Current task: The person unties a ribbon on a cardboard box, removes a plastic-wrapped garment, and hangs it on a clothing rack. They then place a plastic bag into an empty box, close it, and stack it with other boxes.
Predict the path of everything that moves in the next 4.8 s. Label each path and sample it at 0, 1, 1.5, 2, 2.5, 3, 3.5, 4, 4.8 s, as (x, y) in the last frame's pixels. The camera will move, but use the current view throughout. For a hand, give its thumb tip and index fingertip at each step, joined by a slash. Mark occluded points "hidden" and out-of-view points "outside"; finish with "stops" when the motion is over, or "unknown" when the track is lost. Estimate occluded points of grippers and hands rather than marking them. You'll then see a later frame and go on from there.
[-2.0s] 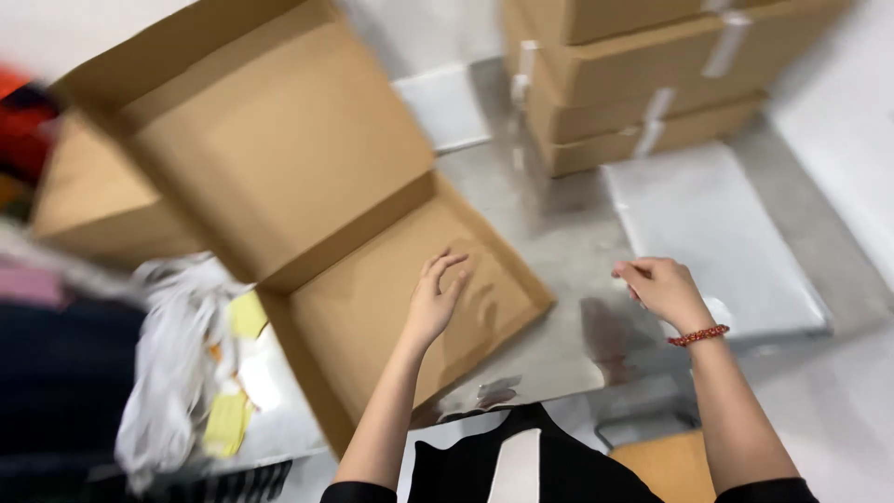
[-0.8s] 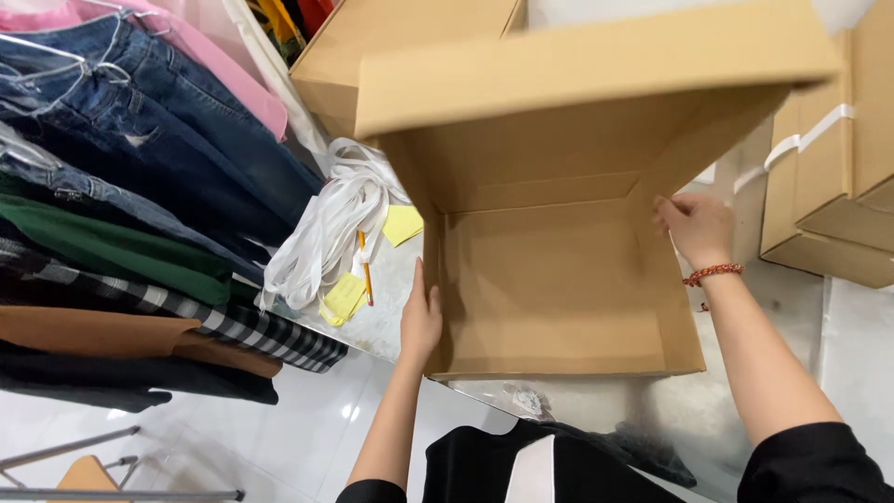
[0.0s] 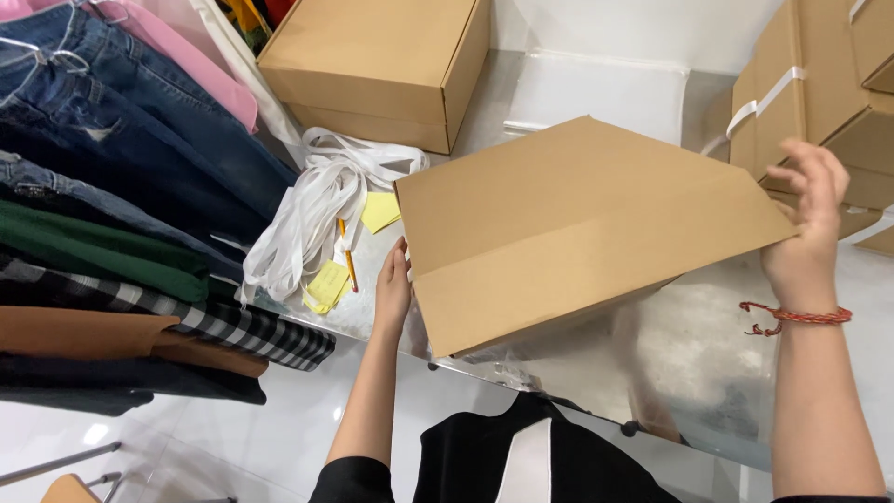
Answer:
plain cardboard box with hinged lid: (573, 231) (547, 235) (603, 206) (613, 192) (577, 184) (583, 178) (594, 186) (596, 196) (589, 204)
left hand: (398, 251)/(402, 238) (426, 266)/(417, 236) (374, 203)/(382, 201) (361, 194)/(372, 191) (359, 202)/(400, 197) (431, 207)/(387, 142) (434, 220)/(377, 135) (434, 217)/(394, 134) (413, 207)/(387, 150)
right hand: (750, 197)/(783, 146) (702, 265)/(701, 256) (859, 175)/(841, 122) (806, 211)/(832, 165) (746, 222)/(781, 177) (752, 199)/(766, 159) (758, 209)/(817, 147) (770, 206)/(801, 128) (774, 200)/(737, 176)

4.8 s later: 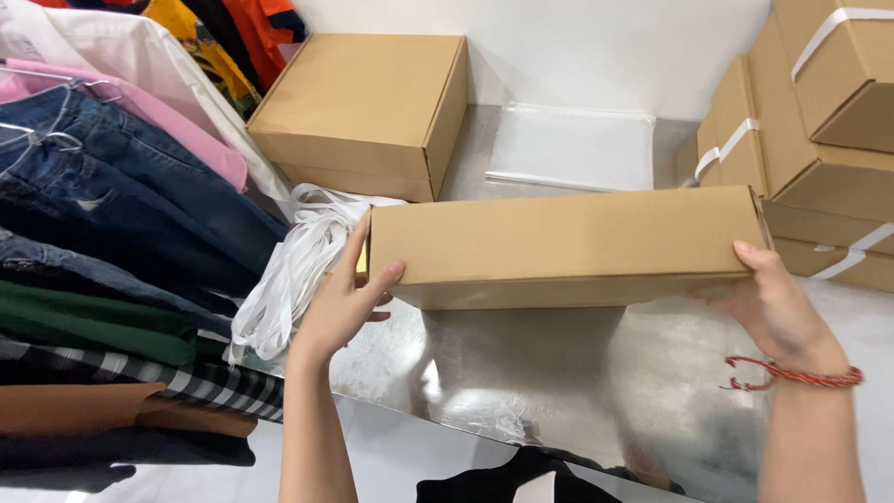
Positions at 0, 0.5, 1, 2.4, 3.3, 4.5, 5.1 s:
plain cardboard box with hinged lid: (566, 251) (507, 167) (388, 111) (344, 77) stops
cardboard gift box: (841, 70) (841, 70) (841, 70) (841, 70) (841, 70) outside (655, 117)
white ribbon: (841, 17) (841, 17) (841, 17) (841, 17) (841, 17) (841, 17) (694, 103)
yellow sticky note with writing: hidden hidden hidden hidden hidden outside (647, 10)
left hand: (399, 264)/(373, 209) (325, 252)/(294, 204) (299, 178)/(223, 143) (329, 157)/(307, 110) (625, 247)/(641, 247) (681, 206)/(678, 189) (562, 231)/(490, 211)
right hand: (736, 242)/(701, 219) (757, 196)/(715, 179) (475, 154)/(517, 111) (429, 140)/(453, 110) (854, 224)/(821, 214) outside (613, 230)/(618, 224)

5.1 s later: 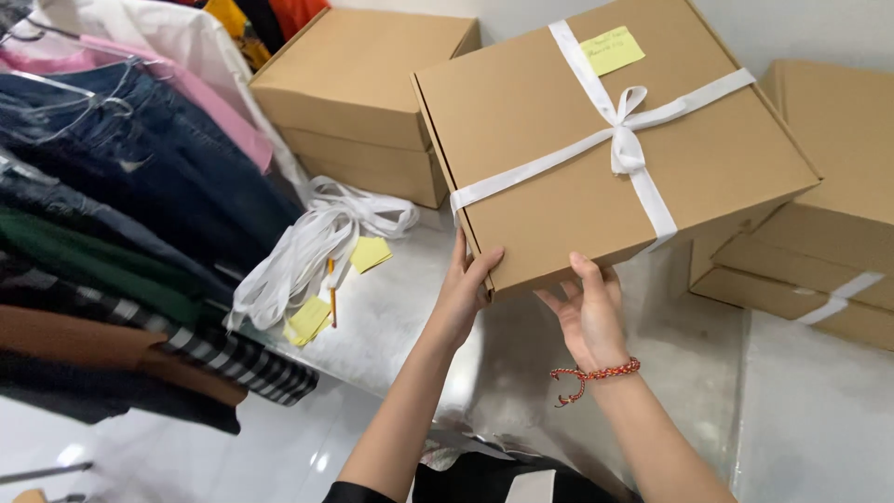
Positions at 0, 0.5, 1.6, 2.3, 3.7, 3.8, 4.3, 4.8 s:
cardboard gift box: (612, 147) (558, 267) (523, 277) stops
white ribbon: (622, 133) (559, 255) (532, 284) (532, 288) (548, 278) stops
yellow sticky note with writing: (610, 50) (551, 209) (542, 220) (542, 220) (542, 220) (548, 210) (554, 215) (565, 243)
left hand: (511, 239)/(462, 217) (467, 321)/(445, 315) (531, 312)/(519, 304) (517, 307)/(511, 314) (461, 293)/(459, 292) stops
right hand: (570, 247)/(583, 245) (524, 332)/(539, 337) (559, 285)/(558, 274) (560, 281)/(557, 277) (583, 221)/(587, 212) (559, 217)/(579, 205) (552, 229)/(577, 213) (575, 259)/(566, 239)

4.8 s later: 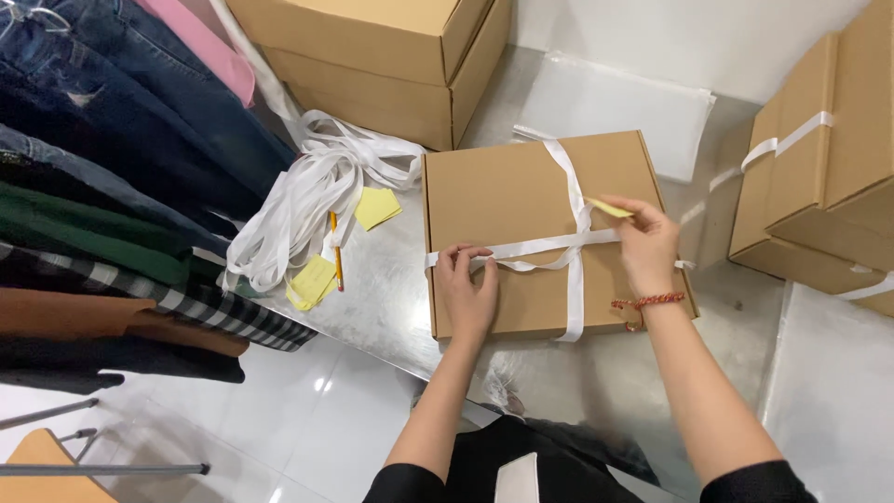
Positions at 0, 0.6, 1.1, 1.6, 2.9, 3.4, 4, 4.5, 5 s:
cardboard gift box: (552, 235) (552, 235) (552, 235) (552, 235) (552, 235) (552, 235) (553, 236) (564, 261) (574, 330)
white ribbon: (576, 242) (576, 242) (576, 242) (576, 242) (615, 239) (570, 243) (535, 242) (591, 222) (631, 165)
yellow sticky note with writing: (609, 208) (363, 268) (310, 286) (319, 279) stops
left hand: (491, 262)/(488, 258) (362, 284)/(355, 287) (258, 293)/(266, 289) (268, 281)/(266, 272) (623, 169)/(630, 164) (550, 154)/(555, 137) (547, 270)/(540, 241) (656, 257)/(657, 229) (639, 186)/(639, 159)
right hand: (614, 224)/(607, 201) (380, 264)/(377, 254) (322, 282)/(330, 268) (336, 273)/(329, 248) (633, 304)/(648, 275) (722, 319)/(743, 306) (677, 286)/(674, 295) (715, 306)/(697, 309) (765, 353)/(755, 370)

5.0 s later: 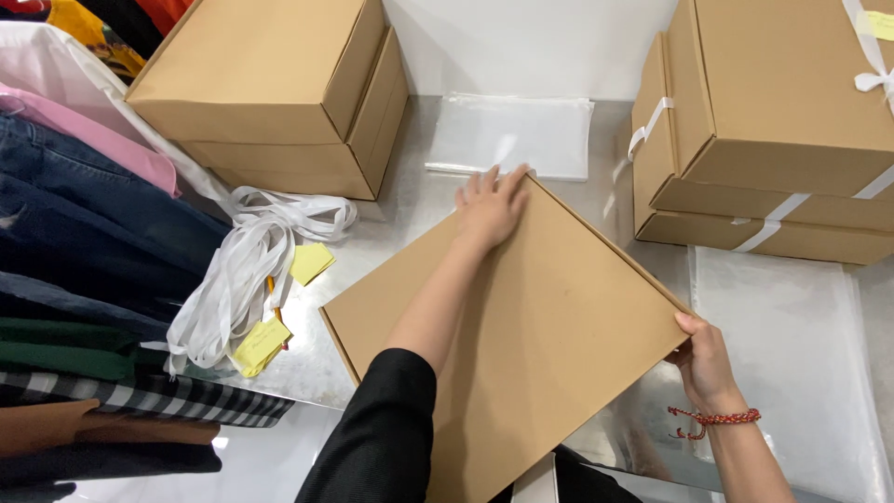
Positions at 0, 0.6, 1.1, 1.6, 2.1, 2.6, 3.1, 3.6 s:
cardboard gift box: (510, 335) (518, 344) (558, 314) (519, 217) (499, 196) (487, 203) (486, 227) (451, 258)
white ribbon: (514, 173) (504, 178) (402, 274) (402, 366) (459, 311) (459, 333) (375, 465) outside
left hand: (525, 190)/(524, 167) (511, 175)/(508, 180) (334, 190)/(314, 188) (308, 303)/(278, 297) (506, 315)/(460, 274) (494, 384)/(488, 374) (317, 481)/(306, 482) outside
right hand: (679, 316)/(675, 334) (697, 327)/(673, 330) (734, 310)/(714, 302) (679, 238)/(666, 233) (628, 197)/(636, 215) (610, 210)/(615, 232) (588, 270)/(601, 294) (495, 295)/(522, 271)

